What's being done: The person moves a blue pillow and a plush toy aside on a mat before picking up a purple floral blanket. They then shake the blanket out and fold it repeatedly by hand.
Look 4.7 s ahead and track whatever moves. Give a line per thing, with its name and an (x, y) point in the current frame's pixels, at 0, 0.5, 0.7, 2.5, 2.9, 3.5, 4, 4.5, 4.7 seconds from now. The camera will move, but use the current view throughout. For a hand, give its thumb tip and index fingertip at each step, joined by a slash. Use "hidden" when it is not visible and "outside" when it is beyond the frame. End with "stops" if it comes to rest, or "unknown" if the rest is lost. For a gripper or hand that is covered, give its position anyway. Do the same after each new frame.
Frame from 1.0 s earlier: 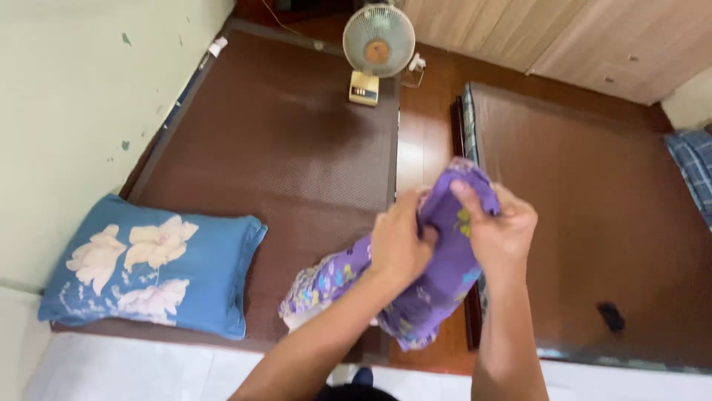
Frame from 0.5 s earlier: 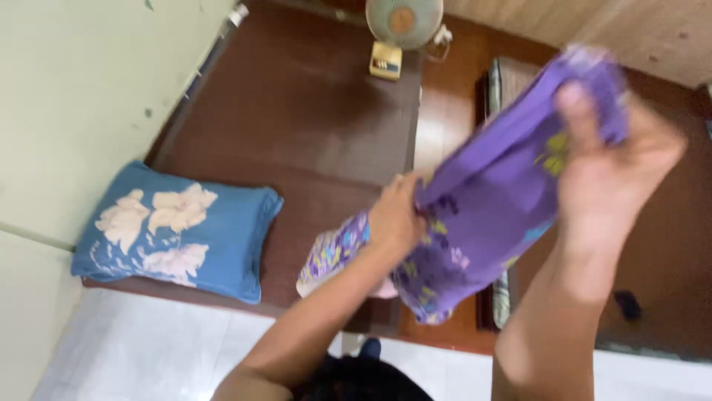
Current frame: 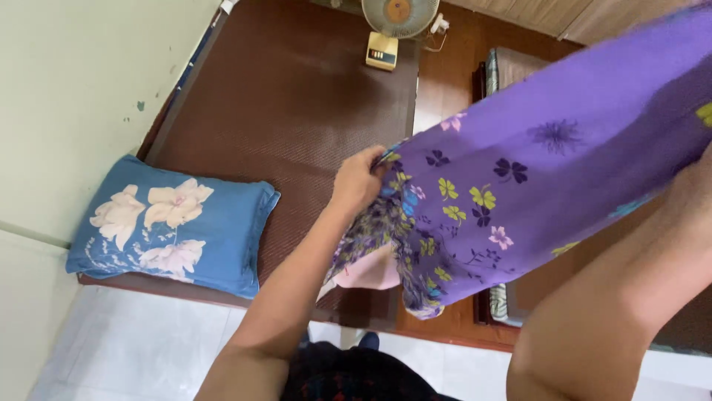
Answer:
purple floral blanket: (501, 189) (427, 264) (429, 256) (409, 182) (433, 237) (424, 207) (359, 180) (353, 255) (351, 259)
left hand: (393, 169)/(390, 160) (450, 180)/(466, 160) (458, 179)/(468, 153) (210, 83)/(207, 77) (250, 120)/(254, 109) outside (381, 67)/(391, 59) (353, 196)/(360, 186) (361, 200)/(366, 190)
right hand: (695, 40)/(692, 23) (440, 211)/(471, 142) (466, 183)/(476, 156) (682, 140)/(673, 132) (648, 199)/(666, 176) (557, 87)/(573, 70) (356, 277)/(348, 238) (380, 200)/(378, 193) (377, 195)/(373, 182)

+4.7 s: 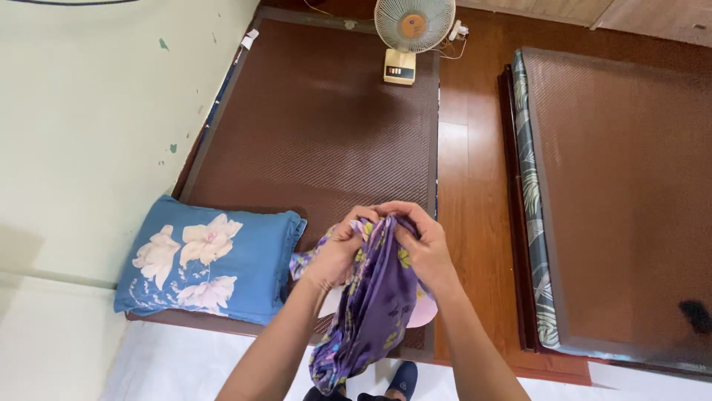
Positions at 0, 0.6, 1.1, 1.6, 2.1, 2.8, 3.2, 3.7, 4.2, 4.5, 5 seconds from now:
purple floral blanket: (367, 295) (391, 274) (429, 241) (430, 179) (392, 211) (390, 142) (384, 83) (358, 194) (365, 205) stops
pink plush toy: (419, 310) (419, 310) (419, 310) (419, 310) (419, 310) (419, 310) (419, 310) (419, 310) (419, 310) (419, 310) (371, 248)
left hand: (374, 231)/(379, 221) (411, 223)/(425, 190) (457, 147)/(467, 122) outside (131, 76)/(114, 67) (277, 9)/outside (244, 74)/(239, 60) (302, 261)/(295, 255) (318, 231)/(311, 228) (366, 272)/(354, 239) (357, 316)/(348, 294)
right hand: (390, 226)/(385, 213) (416, 202)/(447, 170) (481, 134)/(537, 104) (458, 253)/(504, 218) (616, 200)/(616, 171) (531, 38)/(532, 9) (526, 77)/(529, 65) (416, 243)/(415, 237) (409, 261)/(419, 248) (409, 262)/(434, 241) (405, 264)/(422, 251)

